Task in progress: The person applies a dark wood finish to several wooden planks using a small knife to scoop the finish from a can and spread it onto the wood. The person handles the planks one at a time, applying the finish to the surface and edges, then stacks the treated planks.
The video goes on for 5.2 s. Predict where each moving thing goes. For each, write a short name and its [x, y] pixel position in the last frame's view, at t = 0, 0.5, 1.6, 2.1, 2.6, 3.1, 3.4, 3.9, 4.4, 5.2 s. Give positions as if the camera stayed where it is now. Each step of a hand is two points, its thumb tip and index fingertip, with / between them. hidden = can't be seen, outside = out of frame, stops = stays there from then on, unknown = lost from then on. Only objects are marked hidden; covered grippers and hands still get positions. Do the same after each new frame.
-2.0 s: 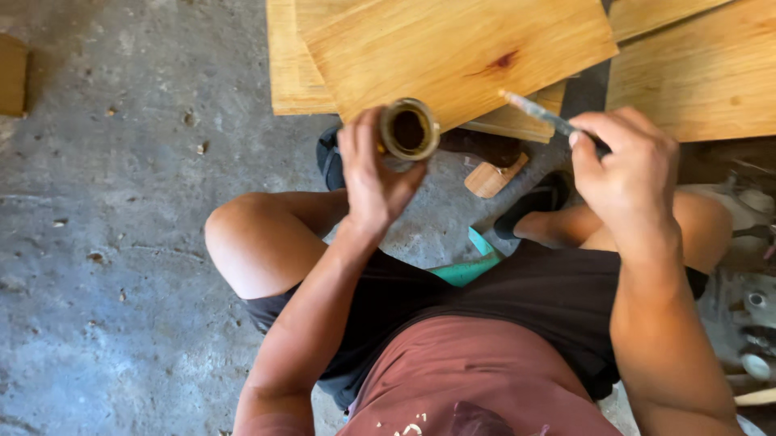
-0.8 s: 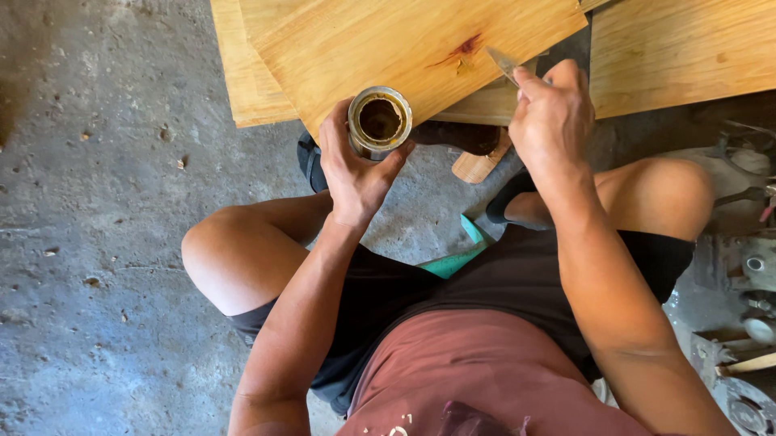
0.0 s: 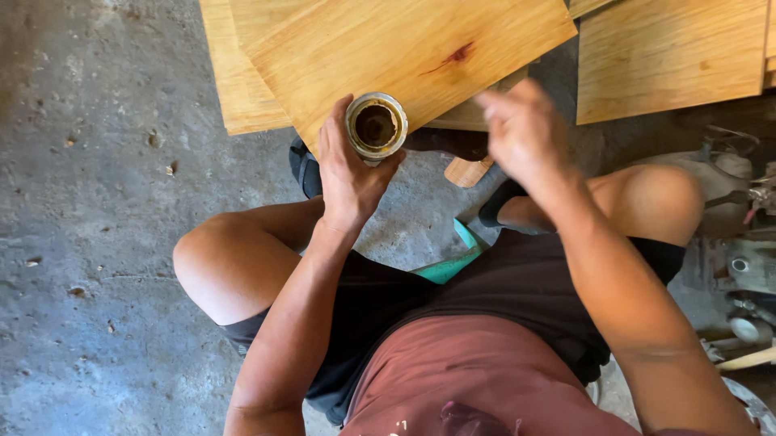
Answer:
open metal can of wood finish: [375, 127] [364, 140] [340, 127] [336, 113] [421, 162] [436, 166] stops
small knife: [478, 99] [516, 51] [527, 71] [515, 117] [512, 141] [511, 132] [514, 128] [519, 127] [505, 139] [501, 131]
left hand: [398, 155]/[349, 100] [394, 168]/[345, 117] [374, 146]/[320, 111] [369, 134]/[309, 94] [428, 190]/[404, 138] [441, 197]/[422, 140] stops
right hand: [510, 103]/[493, 88] [519, 85]/[507, 65] [538, 87]/[543, 92] [534, 132]/[523, 115] [526, 155]/[519, 132] [532, 148]/[517, 132] [532, 148]/[515, 133] [535, 147]/[518, 133] [526, 144]/[513, 126] [525, 135]/[511, 118]

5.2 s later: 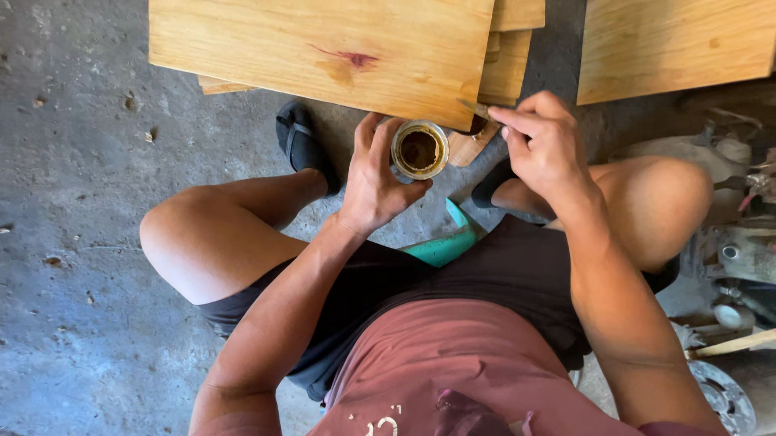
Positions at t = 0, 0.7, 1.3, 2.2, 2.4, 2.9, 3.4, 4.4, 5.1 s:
open metal can of wood finish: [420, 150] [419, 152] [421, 150] [424, 155] [425, 151] [426, 155] [425, 148] [371, 140] [230, 134]
small knife: [487, 113] [491, 92] [510, 39] [479, 58] [439, 67] [463, 59] [439, 83] [457, 64] [334, 85]
left hand: [424, 183]/[404, 117] [423, 186]/[403, 119] [425, 185]/[406, 119] [427, 189]/[407, 121] [427, 186]/[407, 117] [428, 189]/[408, 120] [429, 185]/[407, 113] [379, 173]/[333, 113] [258, 144]/[164, 118]
right hand: [511, 117]/[497, 99] [512, 98]/[501, 81] [523, 69]/[510, 50] [495, 74]/[484, 58] [461, 87]/[444, 73] [482, 70]/[462, 59] [465, 89]/[446, 75] [464, 83]/[450, 60] [357, 85]/[339, 84]

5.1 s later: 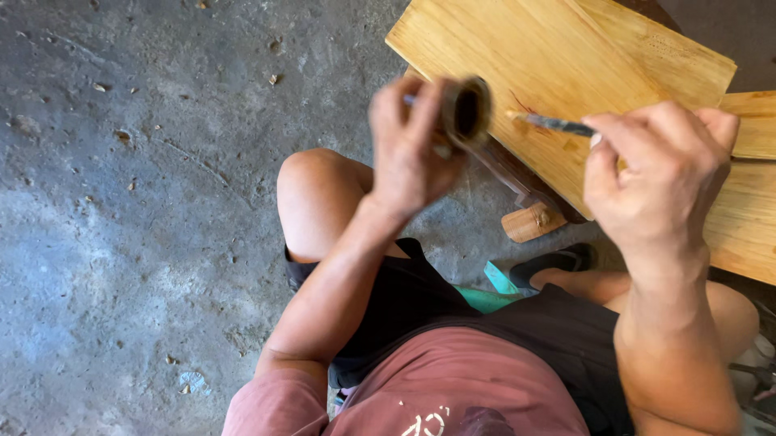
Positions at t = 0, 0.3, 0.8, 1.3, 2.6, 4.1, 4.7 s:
open metal can of wood finish: [458, 114] [351, 65] [366, 64] [374, 60] [359, 53] [378, 60] [520, 147]
small knife: [567, 126] [501, 99] [476, 79] [463, 89] [438, 44] [496, 1] [608, 149]
left hand: [457, 133]/[442, 76] [376, 93]/[322, 44] [384, 91]/[335, 45] [390, 87]/[344, 38] [382, 81]/[324, 36] [401, 88]/[345, 41] [512, 179]/[508, 109]
right hand: [586, 135]/[573, 127] [525, 114]/[510, 100] [498, 101]/[482, 87] [491, 98]/[474, 81] [464, 56]/[449, 45] [517, 34]/[507, 12] [609, 165]/[616, 147]

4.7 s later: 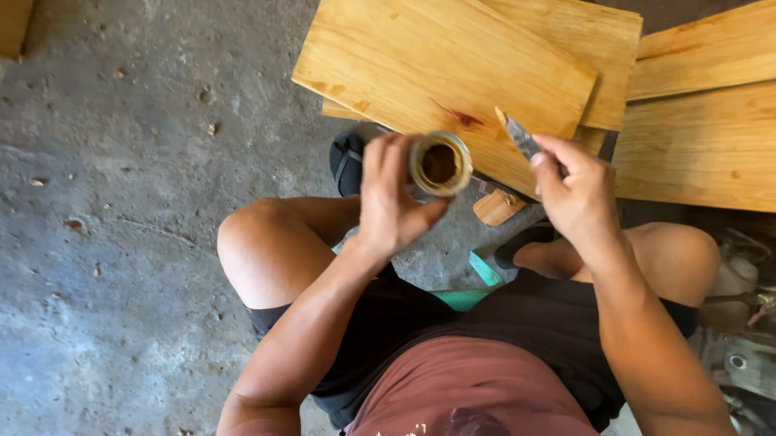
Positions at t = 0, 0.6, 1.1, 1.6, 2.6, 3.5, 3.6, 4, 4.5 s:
open metal can of wood finish: [438, 166] [489, 207] [541, 183] [694, 162] [521, 183] [377, 57] [378, 62] [389, 62] [391, 70]
small knife: [525, 142] [498, 164] [571, 141] [775, 135] [542, 139] [509, 47] [483, 52] [458, 70] [474, 74]
wooden plank with a red knot: [446, 75] [446, 75] [452, 68] [479, 28] [473, 85] stops
left hand: [441, 195]/[414, 135] [485, 229]/[488, 175] [402, 142]/[396, 84] [415, 27]/[408, 32] [506, 214]/[515, 143] [399, 88]/[352, 36] [402, 92]/[357, 41] [408, 95]/[363, 40] [410, 101]/[370, 46]
right hand: [529, 156]/[532, 138] [463, 241]/[510, 167] [521, 199]/[570, 148] [677, 174]/[731, 149] [500, 196]/[554, 143] [522, 68]/[506, 55] [511, 75]/[495, 65] [492, 79]/[480, 66] [497, 90]/[486, 75]

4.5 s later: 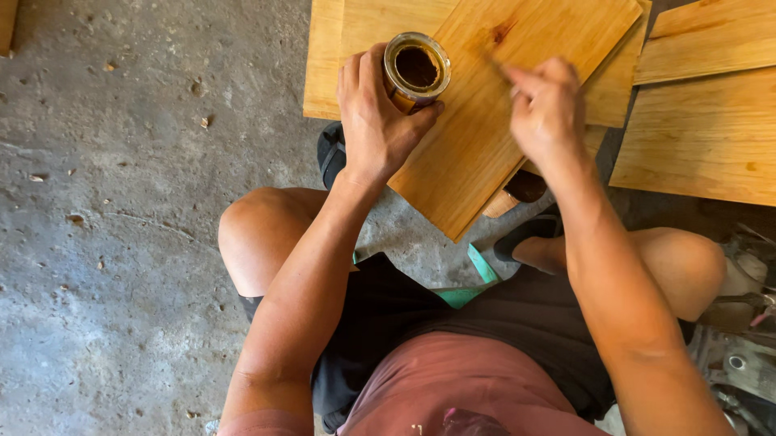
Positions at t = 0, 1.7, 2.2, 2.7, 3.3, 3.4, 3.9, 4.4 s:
open metal can of wood finish: [415, 70] [414, 73] [457, 75] [445, 76] [412, 57] [421, 58] [493, 135] [500, 140]
small knife: [501, 69] hidden [625, 21] [616, 53] [522, 168] [505, 195] [546, 155] [567, 160]
left hand: [433, 103]/[393, 45] [434, 105]/[396, 45] [464, 104]/[440, 36] [454, 104]/[432, 37] [441, 80]/[394, 27] [445, 84]/[403, 32] [491, 166]/[484, 100] [491, 166]/[494, 104]

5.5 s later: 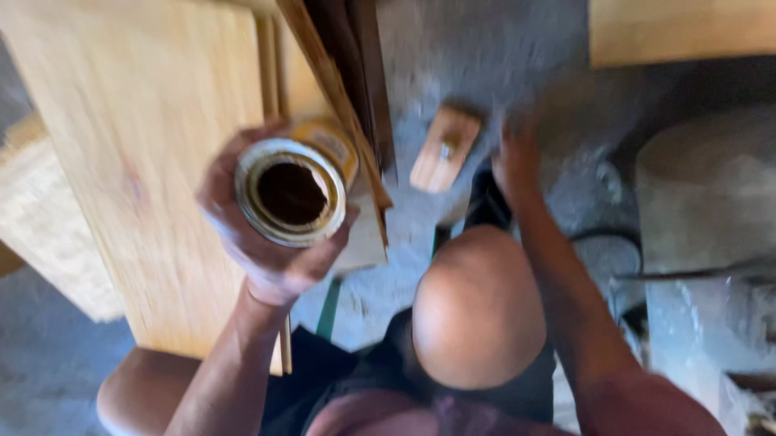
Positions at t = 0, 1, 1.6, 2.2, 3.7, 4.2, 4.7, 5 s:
open metal can of wood finish: [293, 187] [316, 167] [318, 174] [306, 310] [8, 264] [9, 265] [13, 260] [12, 258]
small knife: [507, 125] [466, 186] [443, 183] [549, 135] outside outside [153, 4] [176, 13]
left hand: [346, 221]/[240, 161] [361, 198]/[266, 137] [363, 198]/[269, 144] [342, 329]/[225, 280] [86, 265]/outside [80, 262]/outside [87, 261]/outside [84, 259]/outside
right hand: [503, 148]/[503, 114] [477, 195]/[466, 184] [460, 194]/[448, 184] [559, 157]/[556, 145] [193, 24]/[166, 1] [181, 3]/outside [209, 27]/[171, 7] [213, 27]/[190, 8]

